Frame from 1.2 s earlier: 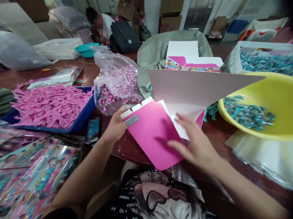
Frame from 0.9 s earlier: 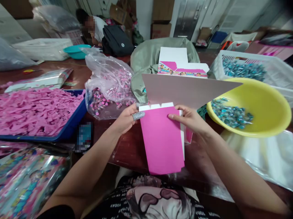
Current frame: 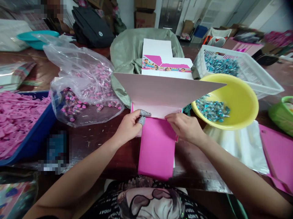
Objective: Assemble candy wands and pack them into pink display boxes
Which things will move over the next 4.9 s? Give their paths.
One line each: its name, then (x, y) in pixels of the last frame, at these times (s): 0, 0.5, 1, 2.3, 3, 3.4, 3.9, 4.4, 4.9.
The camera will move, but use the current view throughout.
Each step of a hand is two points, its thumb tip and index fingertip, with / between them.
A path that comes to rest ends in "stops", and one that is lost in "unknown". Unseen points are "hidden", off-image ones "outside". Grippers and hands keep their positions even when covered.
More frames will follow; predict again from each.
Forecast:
pink cardboard insert: (157, 146) (161, 153) (165, 160) (166, 165) (146, 127) (139, 142) (147, 158) (151, 157) (158, 153)
left hand: (145, 119)/(150, 115) (161, 131)/(163, 135) (160, 138)/(163, 142) (161, 146)/(165, 153) (100, 141)/(99, 135) (126, 125)/(125, 116) (136, 128)/(137, 126) (151, 133)/(155, 141) (152, 129)/(154, 137)
right hand: (170, 123)/(166, 121) (164, 128)/(159, 123) (162, 130)/(162, 131) (164, 136)/(164, 141) (179, 134)/(176, 128) (169, 128)/(164, 120) (162, 132)/(157, 127) (158, 132)/(155, 126) (155, 123)/(156, 128)

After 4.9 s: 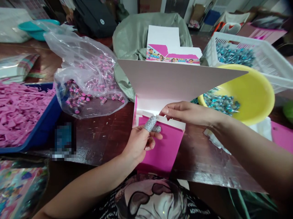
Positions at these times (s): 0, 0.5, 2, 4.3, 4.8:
pink cardboard insert: (163, 146) (165, 148) (168, 151) (169, 122) (178, 129)
left hand: (156, 122)/(158, 131) (160, 131)/(158, 132) (163, 139)/(164, 142) (149, 120)/(142, 110) (157, 128)/(151, 114)
right hand: (161, 115)/(161, 121) (160, 127)/(160, 127) (166, 128)/(168, 132) unknown

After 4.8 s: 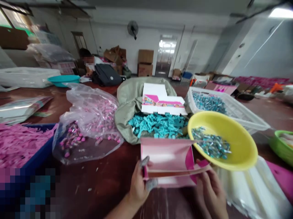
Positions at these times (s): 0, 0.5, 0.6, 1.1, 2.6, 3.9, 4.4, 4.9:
pink cardboard insert: (176, 176) (179, 161) (178, 167) (196, 181) (191, 181) (179, 197) (176, 179) (172, 168)
left hand: (154, 177)/(148, 159) (157, 170)/(148, 150) (157, 175)/(148, 155) (171, 193)/(161, 171) unknown
right hand: (200, 171)/(200, 162) (210, 167)/(206, 158) (207, 166)/(203, 156) (222, 175)/(219, 163) (231, 190)/(233, 177) (208, 195)/(206, 180) (207, 183)/(210, 169) (198, 161)/(197, 158)

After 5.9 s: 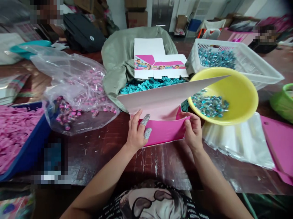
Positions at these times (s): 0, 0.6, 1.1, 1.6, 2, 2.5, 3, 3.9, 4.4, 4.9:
pink cardboard insert: (165, 131) (160, 133) (163, 129) (159, 134) (159, 135) (161, 130) (147, 134) stops
pink display box with white lid: (158, 111) (155, 115) (155, 109) (155, 109) (156, 113) (161, 111) (149, 116) stops
pink plastic wand handle: hidden hidden hidden hidden hidden hidden hidden hidden outside (87, 126)
left hand: (148, 130)/(145, 117) (145, 135)/(136, 123) (161, 128)/(148, 116) (155, 123)/(146, 121) (156, 133)/(153, 126) (165, 139)/(157, 125) (33, 123)/(24, 115) (2, 136)/outside outside (93, 128)/(90, 123)
right hand: (186, 121)/(187, 115) (186, 120)/(186, 115) (175, 120)/(178, 110) (160, 117)/(163, 118) (162, 122)/(162, 122) (163, 125)/(163, 120) (106, 145)/(97, 140) (78, 122)/(79, 120) (93, 124)/(95, 120) (109, 132)/(111, 128)

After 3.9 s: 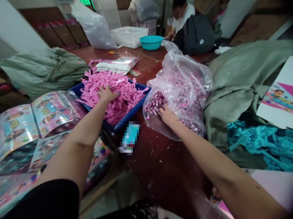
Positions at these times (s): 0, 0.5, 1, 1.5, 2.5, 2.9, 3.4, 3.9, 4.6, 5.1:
pink plastic wand handle: hidden (108, 74) (172, 128) (178, 146) (180, 167) (214, 206) (213, 216) (200, 218) (176, 177) (165, 161)
pink plastic wand handle: hidden hidden hidden (188, 150) (204, 189) stops
clear candy tube with pink cap: hidden hidden hidden (204, 157) (227, 207) outside outside outside (199, 186) (185, 165)
left hand: (119, 94)/(109, 87) (121, 89)/(116, 83) (175, 136)/(178, 130) (177, 153)/(178, 148) (189, 180)/(190, 167) (217, 218)/outside (204, 218)/outside outside (150, 151)/(139, 137) (132, 136)/(125, 129)
right hand: (158, 114)/(158, 112) (173, 128)/(174, 124) (185, 151)/(186, 145) (191, 163)/(192, 153) (219, 208)/(215, 190) outside/(240, 218) outside outside (196, 193)/(190, 180) (199, 176)/(198, 162)

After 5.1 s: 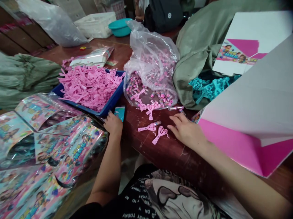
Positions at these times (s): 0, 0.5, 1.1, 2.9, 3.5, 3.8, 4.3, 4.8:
pink display box with white lid: (247, 125) (247, 125) (247, 125) (247, 125) (247, 125) (247, 125) (256, 117) (256, 118)
pink plastic wand handle: (159, 135) (159, 135) (171, 131) hidden (182, 138) (193, 139) (215, 115) (215, 110)
clear candy tube with pink cap: hidden hidden (182, 133) hidden (180, 135) (197, 135) (222, 115) (220, 114)
clear candy tube with pink cap: (187, 121) (187, 121) (187, 121) (173, 120) (190, 137) (203, 146) (222, 119) (221, 118)
left hand: (118, 116)/(111, 113) (125, 117)/(113, 112) (164, 137)/(162, 130) unknown
right hand: (169, 125)/(170, 117) (180, 126)/(174, 126) (185, 135)/(183, 130) (175, 123)/(170, 121) (190, 143)/(186, 146) (211, 154)/(204, 133) (220, 119)/(218, 114) (216, 113)/(216, 104)

